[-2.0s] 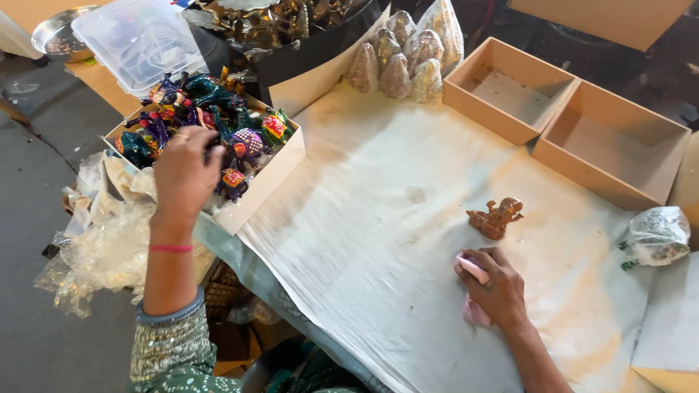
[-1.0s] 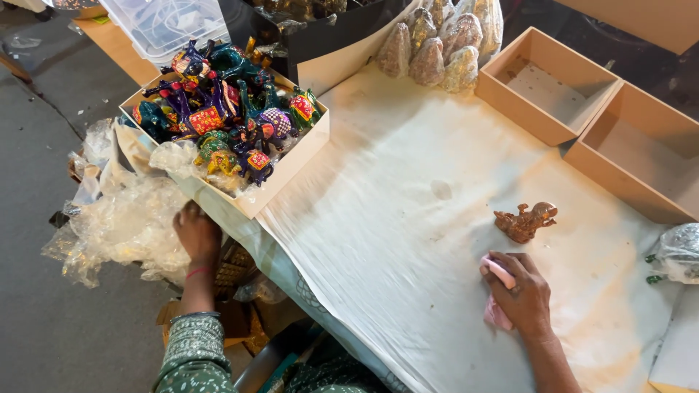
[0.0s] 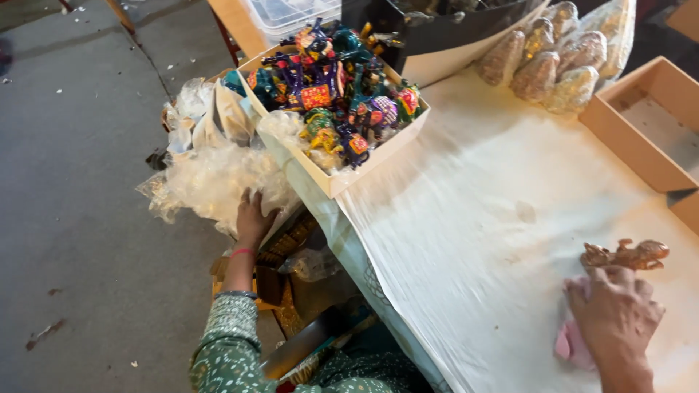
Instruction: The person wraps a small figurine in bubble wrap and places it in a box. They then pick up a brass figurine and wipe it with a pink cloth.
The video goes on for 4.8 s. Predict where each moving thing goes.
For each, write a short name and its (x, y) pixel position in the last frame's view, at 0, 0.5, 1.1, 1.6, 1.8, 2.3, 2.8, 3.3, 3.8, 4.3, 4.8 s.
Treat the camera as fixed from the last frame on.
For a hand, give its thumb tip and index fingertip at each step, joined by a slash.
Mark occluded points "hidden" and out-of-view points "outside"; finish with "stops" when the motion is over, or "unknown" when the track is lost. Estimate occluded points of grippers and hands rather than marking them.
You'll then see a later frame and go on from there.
clear bubble wrap sheet: hidden hidden (284, 197) (429, 251) (478, 281) (506, 287) (560, 328) (543, 286) (520, 258) (578, 285) (583, 276)
pink cloth: (572, 333) (572, 333) (572, 333) (572, 333) (572, 333) (572, 333) (572, 333) (572, 333) (608, 335) outside outside
left hand: (281, 209)/(258, 187) (288, 216)/(268, 196) (287, 214)/(274, 200) (284, 217)/(278, 196) (280, 210)/(266, 183) (481, 224)/(487, 196) (593, 258)/(590, 254) (544, 190)/(541, 176) (538, 164)/(552, 155) (617, 230)/(662, 221) (591, 212)/(593, 142)
right hand: (568, 285)/(591, 269) (286, 234)/(276, 226) (305, 229)/(300, 223) (505, 234)/(507, 215) (559, 279)/(562, 268) (598, 314)/(608, 296) (599, 345)/(618, 313) (626, 332)/(615, 328) (575, 336)/(588, 302) (659, 349)/outside (658, 294)/(668, 281)

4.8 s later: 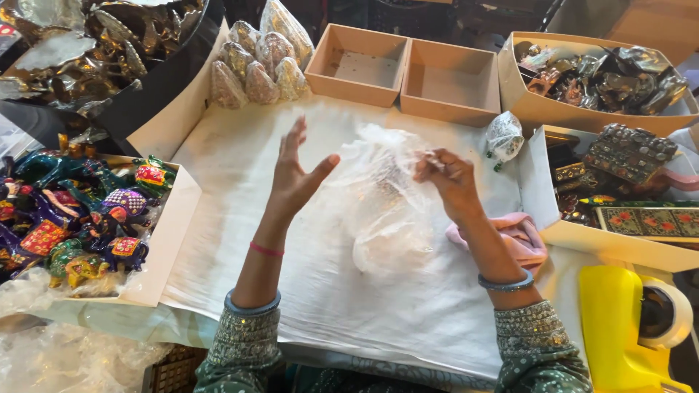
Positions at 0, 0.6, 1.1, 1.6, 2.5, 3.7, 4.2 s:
clear bubble wrap sheet: (384, 196) (399, 167) (384, 185) (382, 154) (393, 167) (385, 196) (379, 192)
left hand: (338, 160)/(301, 116) (344, 144)/(341, 126) (338, 148)/(333, 134) (391, 177)/(384, 142) (378, 194)/(360, 157) (350, 182)/(353, 163) (360, 165)/(360, 146)
right hand: (422, 171)/(420, 159) (448, 146)/(446, 144) (448, 162)/(453, 152) (419, 133)/(435, 117) (434, 173)/(444, 156) (428, 228)/(417, 202) (417, 225)/(416, 204)

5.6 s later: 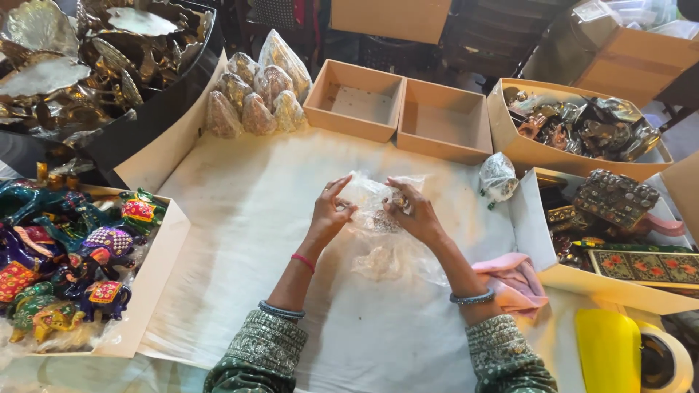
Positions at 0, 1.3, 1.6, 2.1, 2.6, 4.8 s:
left hand: (356, 205)/(353, 174) (371, 202)/(368, 201) (349, 192)/(347, 195) (362, 216)/(366, 214) (371, 226)/(366, 218) (151, 318)/(140, 307)
right hand: (386, 206)/(390, 178) (384, 208)/(390, 188) (383, 206)/(390, 190) (381, 207)/(389, 191) (382, 209)/(388, 194) (379, 210)/(385, 199)

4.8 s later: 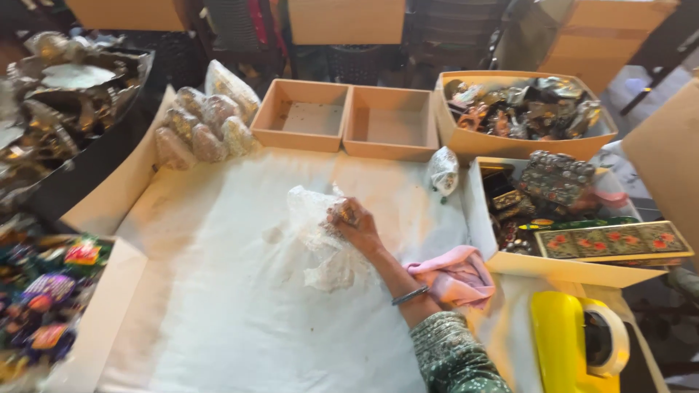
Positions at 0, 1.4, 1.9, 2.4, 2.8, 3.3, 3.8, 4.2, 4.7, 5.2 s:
small brown figurine: (333, 221) (349, 210) (334, 201) (331, 196) (317, 197) (333, 195) (345, 203) (343, 210) (335, 206) (353, 207)
clear bubble wrap sheet: (324, 231) (350, 227) (336, 210) (334, 199) (317, 200) (333, 197) (345, 206) (343, 210) (335, 206) (353, 207)
left hand: (91, 352)/(77, 344) (345, 234)/(331, 192) (335, 218)/(317, 180) (334, 214)/(313, 184) (321, 208)/(303, 189) (334, 210)/(321, 186) (338, 221)/(329, 191) (344, 222)/(336, 196) (335, 221)/(330, 197) (340, 225)/(344, 200)
right hand: (330, 217)/(336, 205) (350, 228)/(351, 211) (343, 216)/(343, 206) (344, 214)/(358, 204) (334, 222)/(333, 206) (339, 216)/(354, 202) (354, 212)/(353, 198) (353, 213)/(353, 203) (342, 222)/(342, 203) (361, 210)/(365, 204)

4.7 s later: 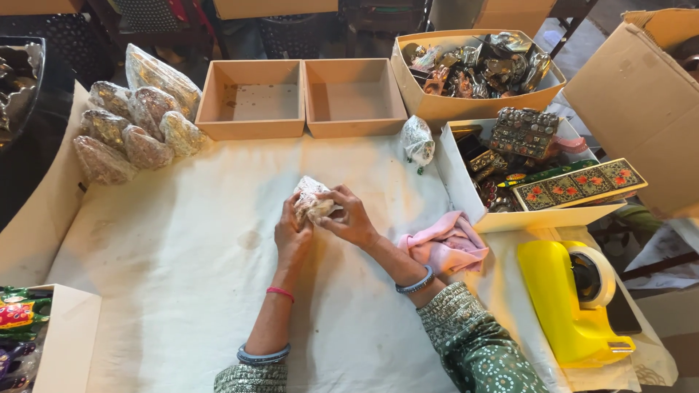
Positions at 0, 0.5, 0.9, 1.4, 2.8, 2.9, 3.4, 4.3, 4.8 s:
small brown figurine: (311, 201) (331, 199) (327, 200) (328, 199) (319, 198) (319, 198) (320, 199) (339, 189) (324, 196)
clear bubble wrap sheet: (311, 201) (331, 199) (327, 200) (328, 199) (319, 198) (319, 198) (320, 199) (339, 189) (324, 196)
left hand: (314, 217)/(303, 192) (320, 221)/(319, 192) (309, 206)/(307, 190) (327, 213)/(318, 191) (316, 213)/(313, 201) (316, 213)/(313, 201) (317, 216)/(315, 204) (328, 214)/(311, 183) (332, 210)/(309, 184)
right hand: (322, 217)/(319, 197) (340, 201)/(343, 194) (342, 197)/(343, 189) (341, 201)/(342, 193) (328, 210)/(326, 199) (327, 207)/(328, 197) (328, 212)/(327, 197) (352, 187)/(354, 184) (338, 197)/(343, 193)

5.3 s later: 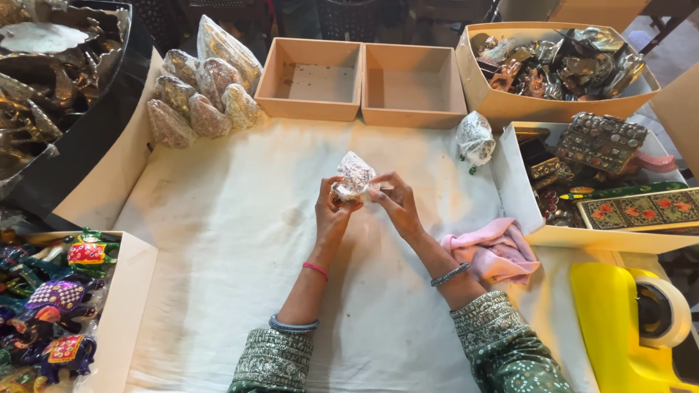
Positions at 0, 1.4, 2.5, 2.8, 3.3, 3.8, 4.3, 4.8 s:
small brown figurine: (353, 177) (367, 171) (358, 174) (354, 172) (363, 173) (355, 177) (357, 182) (357, 194)
clear bubble wrap sheet: (353, 177) (367, 171) (358, 174) (354, 172) (363, 173) (355, 177) (357, 182) (357, 194)
left hand: (358, 198)/(345, 178) (340, 186)/(347, 187) (341, 190)/(340, 183) (338, 188)/(337, 182) (339, 187)/(342, 178) (331, 195)/(335, 183) (333, 195)/(336, 180) (332, 202)/(338, 191)
right hand: (369, 193)/(371, 183) (365, 194)/(376, 172) (371, 191)/(366, 181) (364, 196)/(362, 179) (364, 197)/(366, 178) (359, 202)/(361, 183) (356, 206)/(360, 181) (355, 212)/(361, 182)

